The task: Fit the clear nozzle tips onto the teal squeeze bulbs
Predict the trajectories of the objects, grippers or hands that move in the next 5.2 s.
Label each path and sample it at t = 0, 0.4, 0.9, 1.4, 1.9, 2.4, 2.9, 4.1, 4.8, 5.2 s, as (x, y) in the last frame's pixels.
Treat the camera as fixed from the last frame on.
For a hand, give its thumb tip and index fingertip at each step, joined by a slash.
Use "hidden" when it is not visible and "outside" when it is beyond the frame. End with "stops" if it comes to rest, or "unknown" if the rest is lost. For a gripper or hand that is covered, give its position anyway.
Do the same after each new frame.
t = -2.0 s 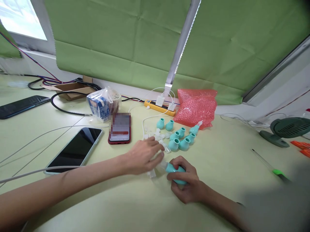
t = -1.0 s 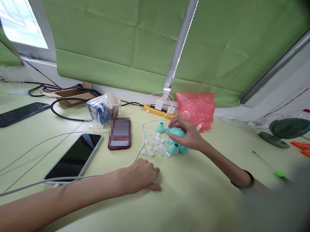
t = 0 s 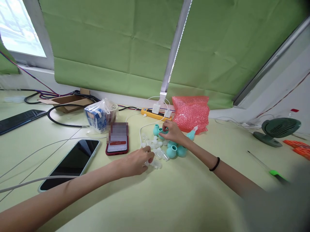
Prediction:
teal squeeze bulb: (191, 135) (191, 135) (191, 135) (186, 151) (178, 177) (173, 193) (176, 178) (172, 190) (173, 216) (171, 209)
clear plastic nozzle collar: (194, 130) (194, 130) (194, 130) (184, 145) (165, 171) (161, 189) (160, 171) (156, 186) (154, 215) (154, 209)
translucent nozzle tip: (196, 128) (196, 128) (196, 128) (182, 142) (158, 167) (149, 146) hidden hidden hidden hidden
left hand: (144, 165)/(150, 164) (147, 164)/(153, 159) (150, 163)/(153, 158) (155, 162)/(155, 158) (169, 183)/(159, 167) (157, 153)/(157, 146) (162, 174)/(167, 166) (156, 182)/(157, 186) (155, 188)/(152, 192) (151, 149)/(150, 151)

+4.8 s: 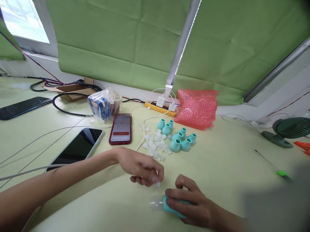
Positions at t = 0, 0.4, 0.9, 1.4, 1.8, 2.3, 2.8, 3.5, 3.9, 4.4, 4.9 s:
teal squeeze bulb: (175, 207) (174, 200) (179, 189) (181, 206) (177, 195) (183, 169) (202, 141) (201, 141) stops
clear plastic nozzle collar: (156, 204) (156, 198) (166, 184) (168, 204) (154, 138) hidden hidden hidden hidden hidden hidden
left hand: (159, 178)/(156, 182) (155, 140)/(154, 142) (175, 181)/(162, 174) (178, 186)/(156, 199) (160, 141)/(160, 139) (154, 144)/(156, 139) (143, 170)/(150, 164) (143, 164)/(151, 153) (147, 170)/(160, 154) (143, 164)/(154, 159) (146, 166)/(157, 153)
right hand: (174, 209)/(166, 208) (166, 203)/(163, 194) (171, 191)/(168, 182) (176, 224)/(168, 210) (171, 203)/(168, 190) (183, 167)/(183, 161) (201, 137)/(202, 139) (198, 135)/(202, 134) (203, 132)/(206, 126) (162, 166)/(152, 158) (164, 159)/(161, 150)

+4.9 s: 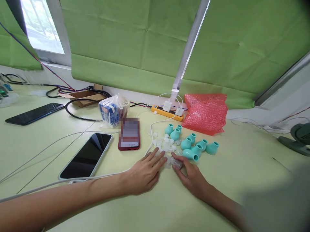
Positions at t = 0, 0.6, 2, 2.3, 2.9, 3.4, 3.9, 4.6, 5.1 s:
clear plastic nozzle collar: hidden (171, 164) (167, 176) (166, 171) stops
left hand: (157, 174)/(169, 160) (160, 176)/(168, 170) (163, 179)/(168, 172) (163, 173)/(167, 165) (163, 177)/(167, 169) (163, 176)/(164, 172) stops
right hand: (175, 167)/(172, 157) (177, 171)/(173, 167) (171, 165)/(167, 165) (173, 167)/(171, 167) (171, 173)/(169, 173) (170, 173)/(165, 170) (170, 170)/(165, 168) (171, 177)/(164, 172) (171, 177)/(164, 172)

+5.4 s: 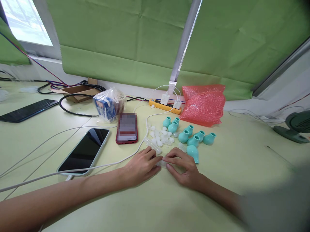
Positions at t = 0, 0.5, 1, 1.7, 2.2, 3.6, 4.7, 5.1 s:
right hand: (169, 166)/(162, 160) (168, 166)/(162, 164) (170, 165)/(163, 162) (169, 165)/(163, 164) (169, 167)/(163, 165) (170, 162)/(168, 155) (187, 150)/(178, 145) (190, 157)/(182, 151)

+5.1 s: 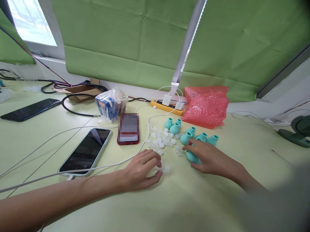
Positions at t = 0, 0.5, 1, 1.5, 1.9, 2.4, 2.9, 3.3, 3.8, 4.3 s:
teal squeeze bulb: (193, 157) (181, 158) (183, 162) (180, 165) (178, 167) (175, 168) (159, 164) (150, 171) (149, 166) (148, 166)
clear plastic nozzle collar: (164, 169) (164, 157) (165, 161) (164, 165) (165, 168) (160, 156) (154, 151) (156, 160) stops
translucent nozzle tip: hidden hidden hidden hidden hidden hidden hidden (162, 144) (167, 146) (165, 155)
left hand: (161, 171)/(161, 169) (158, 162)/(165, 152) (160, 165)/(163, 156) (161, 171)/(166, 162) (160, 172)/(168, 167) (164, 162)/(161, 148) (156, 155)/(160, 153) (159, 168)/(158, 158) (161, 165)/(161, 159) (161, 164)/(163, 159)
right hand: (193, 160)/(185, 153) (175, 163)/(178, 152) (176, 167)/(174, 158) (171, 174)/(171, 161) (169, 178)/(168, 164) (171, 174)/(172, 160) (171, 158)/(168, 149) (161, 147)/(161, 143) (168, 151)/(165, 145) (168, 161)/(163, 153)

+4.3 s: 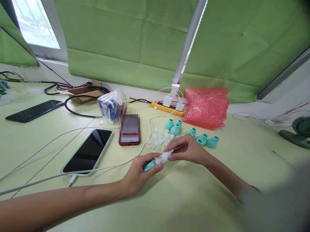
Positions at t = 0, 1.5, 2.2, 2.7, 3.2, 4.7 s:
teal squeeze bulb: (150, 166) (153, 174) (154, 177) (153, 176) (153, 174) (208, 131)
clear plastic nozzle collar: (159, 160) (162, 169) (163, 173) (162, 171) (162, 170) (214, 125)
translucent nozzle tip: (167, 155) (168, 167) (169, 170) (168, 168) (168, 167) (217, 122)
left hand: (163, 164)/(164, 159) (167, 173)/(168, 173) (166, 176)/(165, 177) (165, 175)/(164, 178) (166, 175)/(166, 168) (161, 187)/(169, 176)
right hand: (169, 161)/(164, 153) (172, 172)/(167, 166) (173, 176)/(165, 168) (171, 175)/(163, 165) (170, 173)/(163, 160) (217, 120)/(219, 122)

